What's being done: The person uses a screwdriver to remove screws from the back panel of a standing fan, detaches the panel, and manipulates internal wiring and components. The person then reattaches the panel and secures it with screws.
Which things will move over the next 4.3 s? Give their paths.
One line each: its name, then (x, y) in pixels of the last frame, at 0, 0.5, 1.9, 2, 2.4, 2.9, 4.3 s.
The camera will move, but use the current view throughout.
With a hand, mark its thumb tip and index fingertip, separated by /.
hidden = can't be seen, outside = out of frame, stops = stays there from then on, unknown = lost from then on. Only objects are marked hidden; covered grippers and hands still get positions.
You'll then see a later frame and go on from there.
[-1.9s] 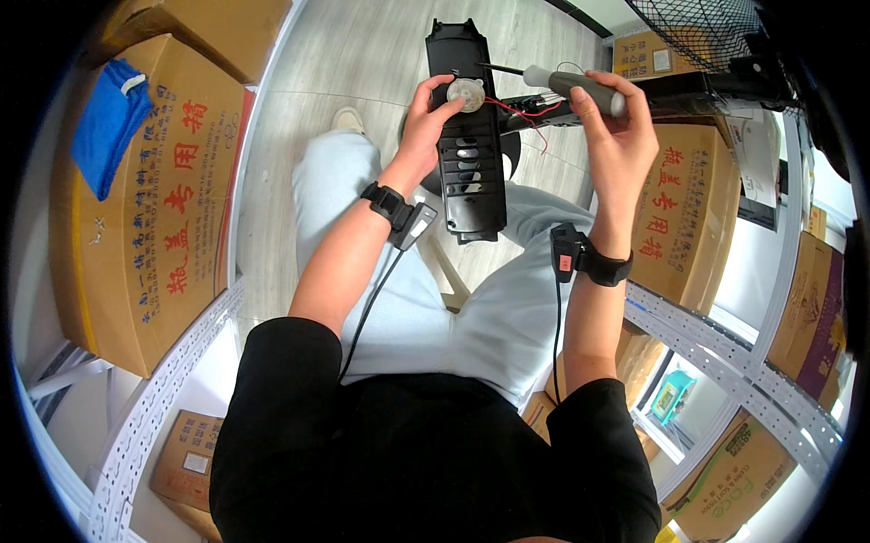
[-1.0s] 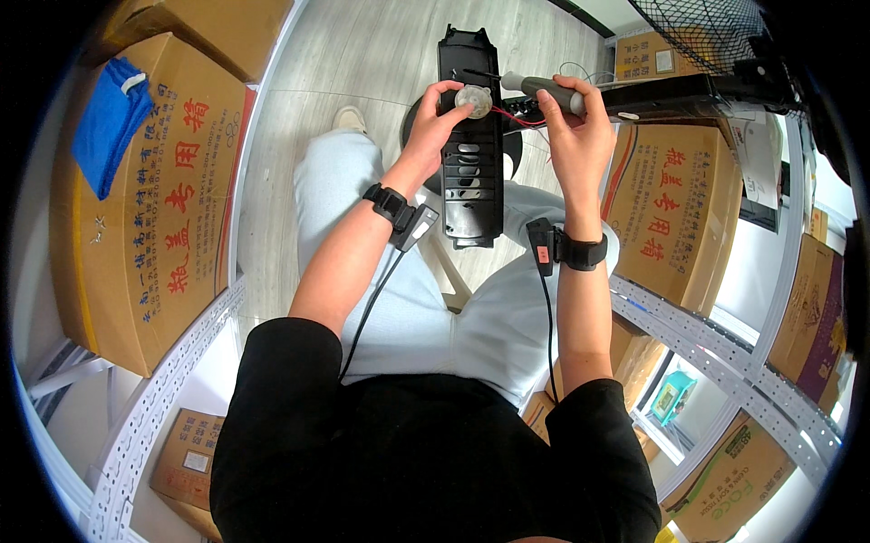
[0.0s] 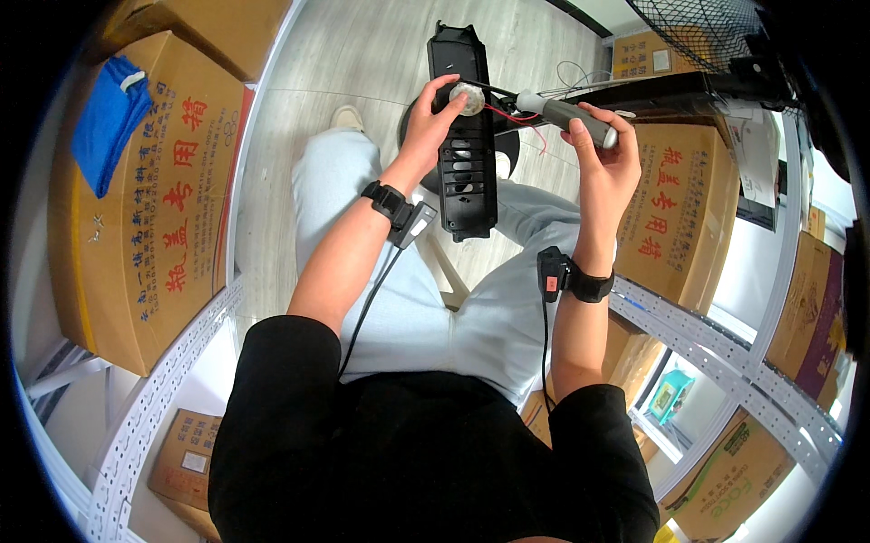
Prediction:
black plastic fan panel: (464, 132) (463, 131) (441, 109) (442, 109) (444, 109) (436, 112) (452, 115)
gray-handled screwdriver: (553, 111) (549, 115) (516, 124) (508, 117) (512, 103) (527, 147) (483, 178)
black push-button switch block with wires: hidden hidden hidden hidden hidden (494, 119) (465, 135)
left hand: (466, 95)/(460, 79) (457, 92)/(462, 85) (407, 72)/(415, 66) (408, 72)/(416, 67) (410, 72)/(418, 68) (407, 71)/(415, 68) (432, 75)/(439, 70)
right hand: (574, 120)/(589, 108) (573, 125)/(588, 113) (500, 128)/(515, 115) (495, 123)/(513, 102) (500, 109)/(515, 103) (500, 155)/(514, 123) (473, 185)/(476, 142)

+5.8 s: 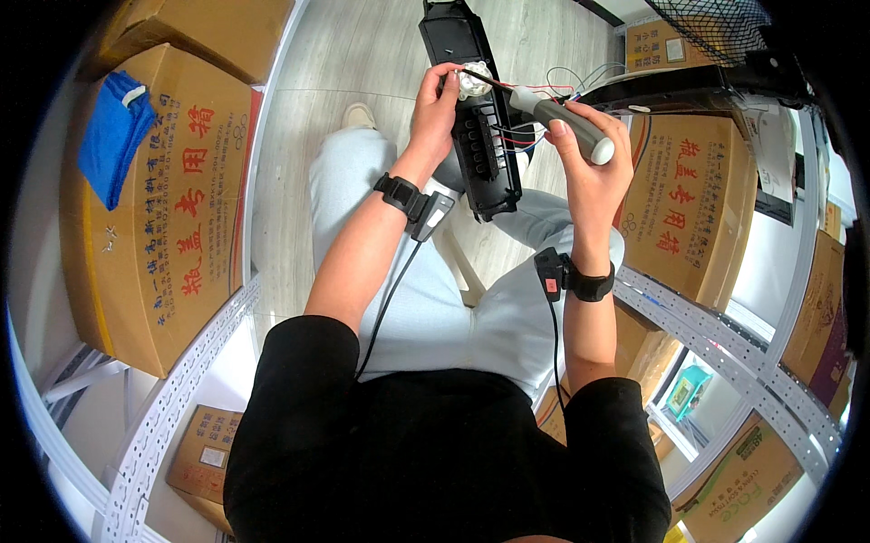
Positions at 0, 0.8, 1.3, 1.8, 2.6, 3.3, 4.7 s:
gray-handled screwdriver: (546, 111) (544, 111) (548, 101) (568, 125) (545, 124) (543, 117) (544, 116)
right hand: (548, 124)/(569, 107) (546, 124)/(565, 107) (555, 118)/(582, 92) (579, 137)/(602, 123) (548, 127)/(579, 107) (551, 110)/(576, 85) (572, 125)/(592, 107)

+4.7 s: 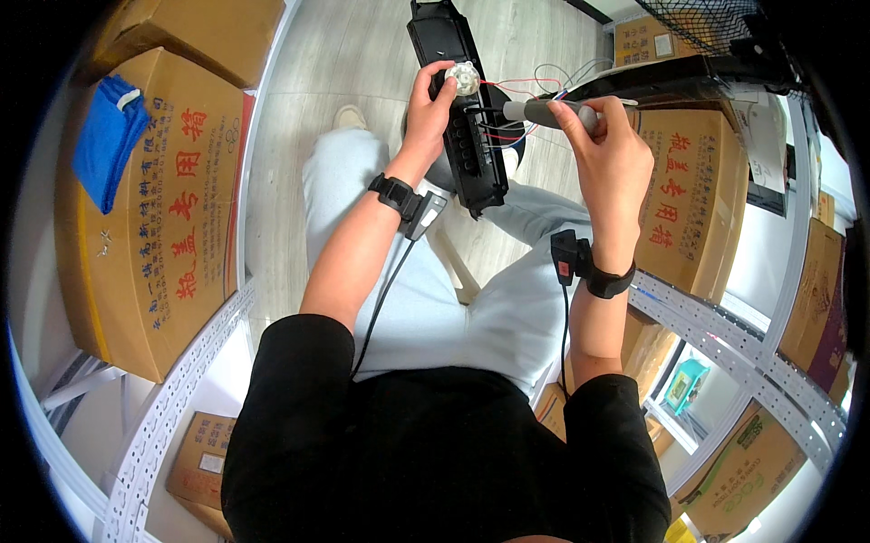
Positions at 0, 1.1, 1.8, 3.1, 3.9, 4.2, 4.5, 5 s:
gray-handled screwdriver: (534, 113) (533, 120) (541, 114) (534, 115) (534, 73) (533, 75) (559, 102) (556, 105)
left hand: (457, 79)/(453, 64) (460, 79)/(457, 63) (460, 80)/(458, 66) (460, 79)/(456, 62) (461, 79)/(459, 70) (458, 79)/(458, 71) (454, 75)/(460, 67) (462, 80)/(469, 73)
right hand: (563, 121)/(582, 103) (543, 128)/(569, 113) (547, 124)/(574, 106) (548, 122)/(570, 102) (547, 86)/(572, 71) (547, 90)/(571, 75) (582, 119)/(604, 104) (578, 123)/(598, 108)

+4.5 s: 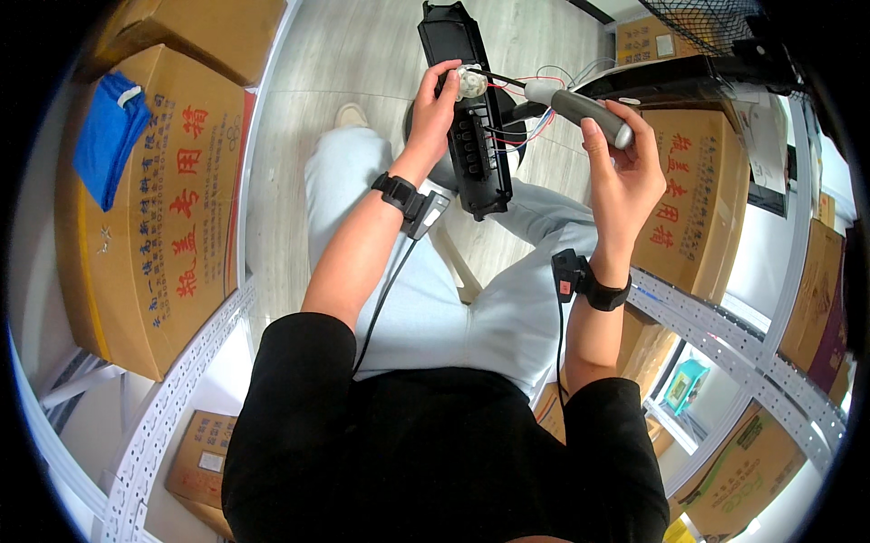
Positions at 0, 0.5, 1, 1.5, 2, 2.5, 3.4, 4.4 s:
gray-handled screwdriver: (561, 102) (558, 105) (561, 104) (561, 103) (578, 185) (565, 194) (552, 183) (549, 187)
left hand: (455, 74)/(461, 66) (463, 79)/(470, 73) (465, 81)/(469, 74) (466, 80)/(471, 71) (460, 74)/(444, 53) unknown
right hand: (584, 119)/(606, 103) (580, 122)/(600, 108) (580, 119)/(605, 103) (578, 121)/(601, 102) (596, 198)/(618, 180) (577, 208)/(597, 189) (561, 195)/(590, 174) (556, 201)/(582, 181)

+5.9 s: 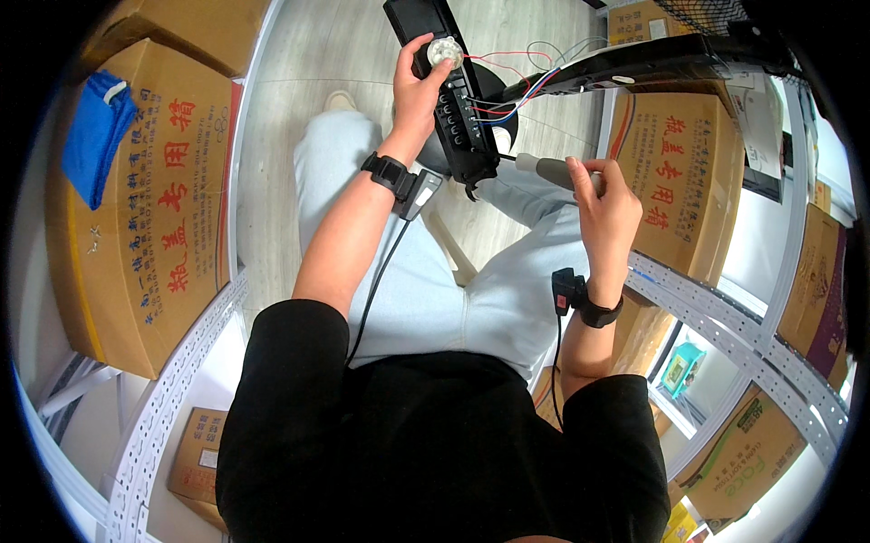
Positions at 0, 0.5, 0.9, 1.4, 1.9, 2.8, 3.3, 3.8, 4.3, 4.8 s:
gray-handled screwdriver: (545, 168) (544, 166) (543, 165) (542, 169) (549, 172) (565, 155) (562, 165) (551, 167) (547, 168) (589, 142)
left hand: (453, 62)/(432, 37) (453, 62)/(434, 38) (455, 62)/(435, 38) (455, 63)/(435, 38) (461, 68)/(439, 36) (456, 72)/(484, 81) (456, 61)/(463, 60) (454, 57)/(456, 52) (455, 58)/(458, 52) (446, 54)/(461, 58)
right hand: (568, 179)/(584, 167) (565, 176)/(585, 166) (564, 181)/(588, 167) (564, 179)/(581, 167) (564, 185)/(581, 171) (589, 173)/(599, 145) (581, 179)/(599, 169) (563, 180)/(571, 163) (552, 180)/(558, 163) (594, 161)/(605, 141)

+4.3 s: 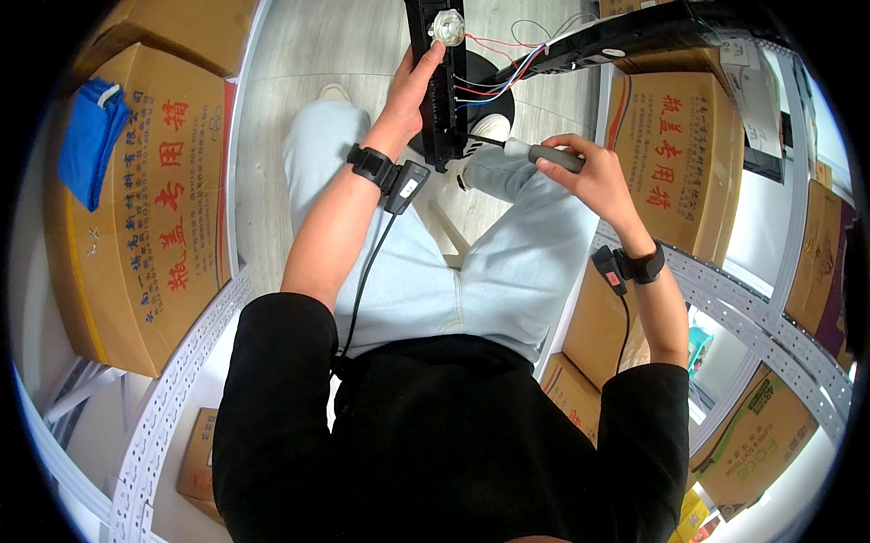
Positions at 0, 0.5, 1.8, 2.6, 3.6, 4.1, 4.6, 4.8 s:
black plastic fan panel: (440, 72) (445, 73) (455, 81) (435, 68) (441, 71) (445, 71) (456, 76) (455, 76)
gray-handled screwdriver: (537, 153) (577, 125) (551, 100) (547, 154) (538, 148) (548, 141) (558, 88) (556, 90)
left hand: (438, 46)/(443, 40) (429, 43)/(447, 47) (439, 48)/(457, 53) (404, 36)/(441, 42) (411, 37)/(449, 46) (416, 37)/(456, 49) (433, 41)/(465, 49) (431, 41)/(464, 49)
right hand: (542, 166)/(548, 148) (584, 144)/(594, 124) (563, 119)/(564, 90) (556, 170)/(560, 145) (559, 167)/(544, 147) (568, 167)/(559, 141) (567, 109)/(573, 80) (566, 112)/(570, 82)

